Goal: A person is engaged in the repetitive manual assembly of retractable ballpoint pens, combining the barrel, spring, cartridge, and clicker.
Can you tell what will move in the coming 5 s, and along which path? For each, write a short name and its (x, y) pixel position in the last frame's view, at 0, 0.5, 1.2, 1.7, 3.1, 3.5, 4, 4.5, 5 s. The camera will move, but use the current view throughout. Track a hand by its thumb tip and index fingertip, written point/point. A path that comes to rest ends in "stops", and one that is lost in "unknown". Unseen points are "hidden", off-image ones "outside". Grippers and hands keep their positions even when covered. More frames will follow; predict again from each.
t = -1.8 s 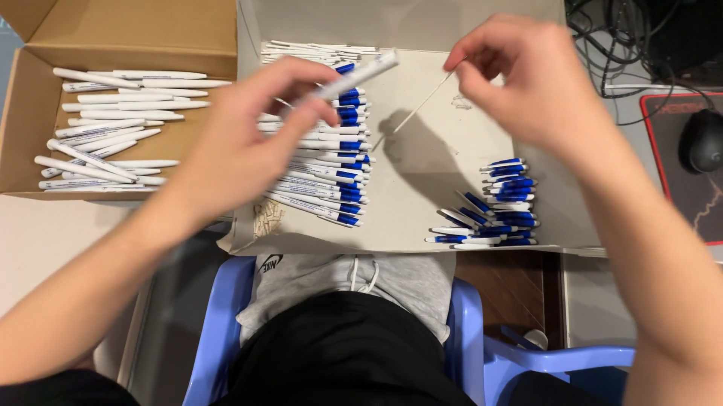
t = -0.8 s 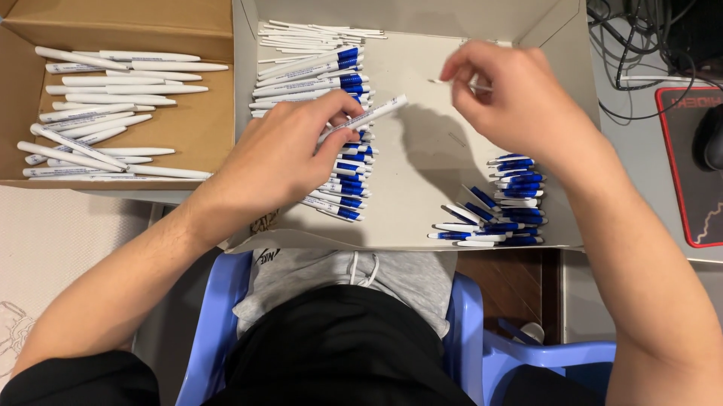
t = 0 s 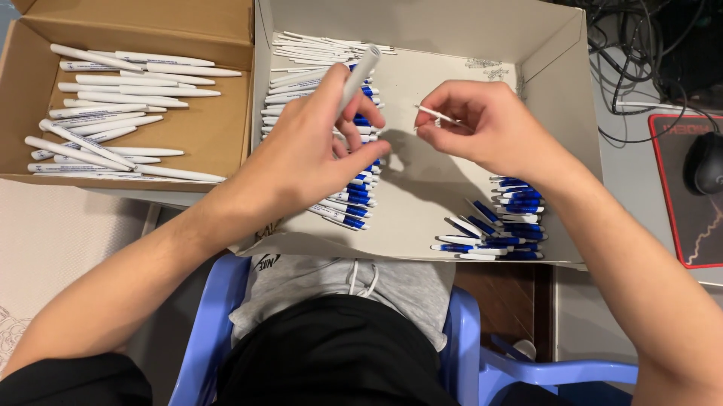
white pen barrel: (352, 86) (363, 102) (337, 72) (341, 74) (367, 134) (371, 138) (325, 124) (268, 147) (268, 153)
thin white ink cartridge: (441, 116) (428, 142) (435, 124) (435, 127) (418, 126) hidden hidden hidden hidden
small metal spring: (420, 130) (396, 159) (386, 124) (387, 128) hidden hidden hidden hidden hidden
left hand: (384, 146)/(356, 121) (396, 166)/(362, 134) (368, 125)/(339, 116) (365, 129)/(338, 120) (380, 138)/(357, 158) (381, 146)/(382, 155) (336, 132)/(343, 150) (272, 137)/(282, 175) (275, 143)/(284, 180)
right hand: (421, 133)/(421, 122) (402, 164)/(402, 156) (419, 122)/(408, 129) (417, 127)/(405, 132) (428, 117)/(423, 119) (431, 132)/(396, 110) (407, 169)/(396, 179) (296, 248)/(297, 253) (280, 239)/(262, 245)

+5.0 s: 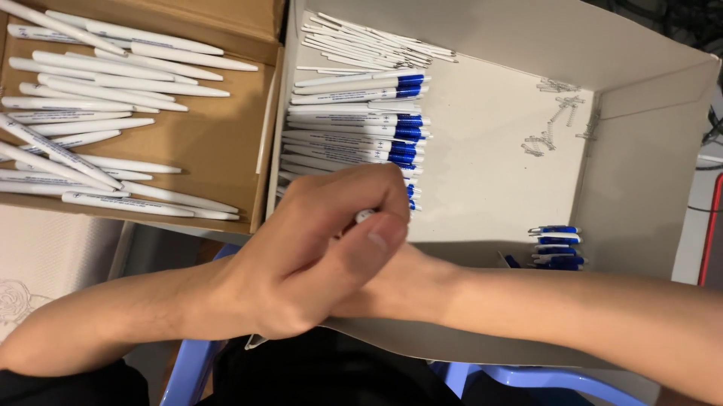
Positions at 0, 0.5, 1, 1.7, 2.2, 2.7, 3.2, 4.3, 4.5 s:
white pen barrel: (364, 217) (426, 219) (430, 236) (466, 239) (470, 251) (482, 242) (557, 163) (509, 191) (514, 198)
blue clicker cap with white clip: hidden hidden (541, 253) (529, 238) (538, 249) (548, 240) (687, 166) (577, 187) (558, 194)
small beige plunger: hidden hidden (442, 255) (600, 244) (567, 251) hidden hidden hidden hidden
left hand: (388, 218)/(378, 253) (464, 234)/(439, 239) (479, 261)/(448, 253) (523, 257)/(512, 233) (530, 269)/(512, 241) (547, 263)/(531, 240) (580, 225)/(587, 146) (503, 195)/(506, 179) (510, 195)/(508, 182)
right hand: (324, 262)/(300, 262) (517, 249)/(497, 237) (519, 258)/(513, 257) (611, 263)/(600, 211) (583, 250)/(576, 246) (579, 252)/(572, 244) (689, 169)/(678, 148) (568, 194)/(550, 174) (549, 203)/(537, 181)

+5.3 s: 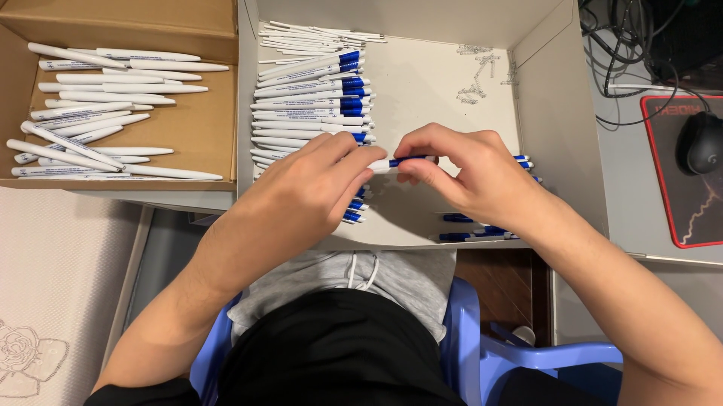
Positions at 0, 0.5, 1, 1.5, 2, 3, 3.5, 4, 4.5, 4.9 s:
white pen barrel: (371, 168) (375, 172) (373, 172) (379, 175) (377, 176) (384, 176) (381, 177) stops
blue clicker cap with white clip: (409, 161) (404, 170) (413, 169) (411, 172) (412, 174) (412, 175) (418, 175) (413, 176) (416, 176) (410, 179)
left hand: (369, 164)/(360, 157) (374, 175)/(383, 155) (375, 183)/(381, 154) (376, 180)/(377, 163) (386, 189)/(378, 148) (377, 181)/(379, 159) (381, 189)/(385, 159) (380, 180)/(367, 163) (378, 182)/(373, 161) (382, 188)/(366, 160)
right hand: (403, 166)/(399, 158) (412, 162)/(404, 176) (408, 179)/(408, 163) (410, 178)/(408, 173) (412, 176)/(410, 169) (406, 193)/(402, 163) (415, 175)/(411, 169) (407, 182)/(409, 170) (409, 182)/(414, 167) (415, 170)/(430, 184)

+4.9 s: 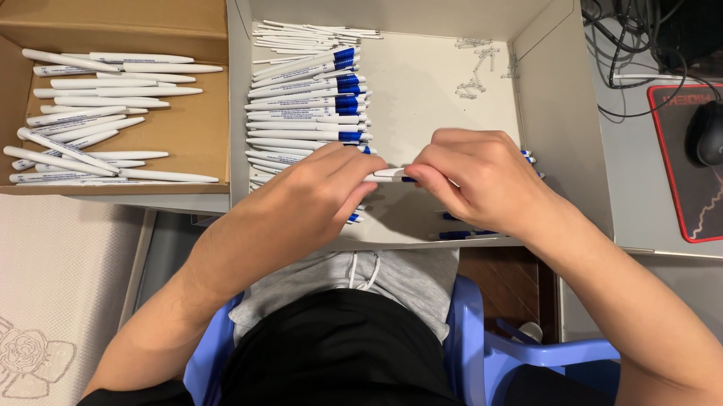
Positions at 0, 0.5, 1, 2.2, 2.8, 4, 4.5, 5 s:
white pen barrel: (373, 177) (361, 176) (410, 162) hidden hidden hidden hidden hidden
left hand: (377, 186)/(361, 158) (368, 187)/(373, 173) (378, 151)/(381, 154) (305, 79)/(294, 67) (252, 46)/(269, 57) (263, 53)/(262, 65) (273, 68)/(258, 63) (326, 44)/(328, 37)
right hand: (412, 166)/(428, 181) (403, 184)/(428, 171) (420, 134)/(430, 211) (497, 87)/(487, 102) (474, 97)/(479, 108) (477, 103)/(470, 99) (475, 98)/(465, 107) (475, 84)/(474, 76)

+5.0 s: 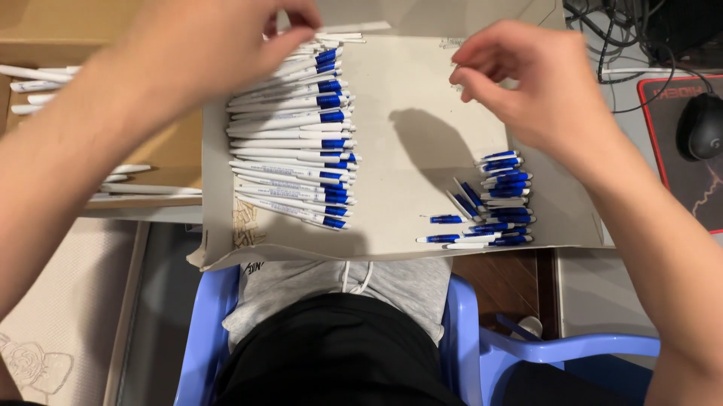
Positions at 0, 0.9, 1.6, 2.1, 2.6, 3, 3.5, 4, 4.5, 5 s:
white pen barrel: (52, 167) (52, 167) hidden hidden outside (319, 126) (333, 121) (354, 133) (331, 149) (244, 83)
thin white ink cartridge: (339, 28) (397, 102) (394, 83) (484, 49) (473, 70) (457, 117) (442, 118) (449, 116) (413, 145) hidden
small metal spring: (456, 67) (443, 103) hidden hidden hidden (414, 118) hidden hidden hidden hidden
left hand: (308, 39)/(311, 32) (364, 97)/(358, 97) (324, 99)/(318, 69) (134, 165)/(125, 174) (68, 22)/(53, 15) (237, 143)/(232, 131) (256, 139)/(249, 130) (302, 157)/(336, 133) (317, 162)/(333, 156) (284, 135)/(257, 124)
right hand: (460, 75)/(458, 66) (425, 101)/(430, 102) (417, 55)/(404, 72) (474, 54)/(474, 94) (477, 86)/(446, 59) (433, 121)/(431, 119) (430, 120)/(420, 121) (432, 113)/(411, 100) (416, 155)/(355, 100) (330, 240)/(312, 237)

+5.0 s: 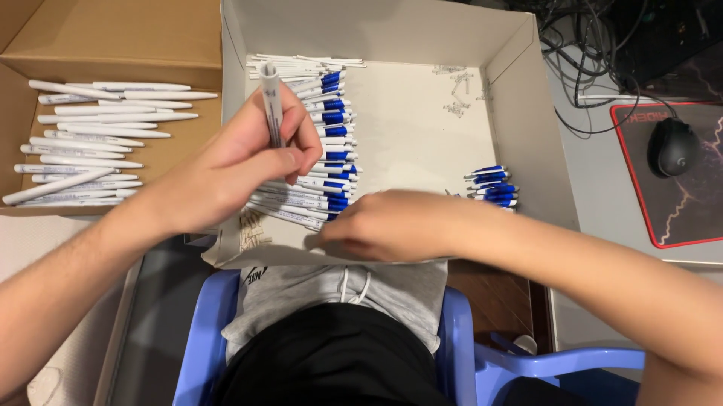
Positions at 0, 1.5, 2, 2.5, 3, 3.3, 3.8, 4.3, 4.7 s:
white pen barrel: (272, 111) (281, 142) (281, 142) (249, 111) (362, 149) (363, 168) (358, 156) (358, 154) (350, 146)
small beige plunger: hidden hidden hidden hidden (394, 184) (399, 187) (375, 183) (371, 182) (375, 170)
left hand: (300, 155)/(278, 145) (316, 171)/(280, 163) (314, 172)/(279, 164) (303, 143)/(262, 142) (387, 189)/(381, 168) (388, 195)/(387, 178) (366, 185)/(344, 180) (366, 188)/(346, 173) (365, 176)/(342, 166)
right hand: (336, 253)/(318, 250) (248, 249)/(245, 253) (243, 249)/(240, 255) (326, 218)/(310, 219) (406, 189)/(409, 154) (409, 194)/(415, 160) (463, 213)/(470, 216) (452, 209)/(460, 207) (415, 175)/(420, 166)

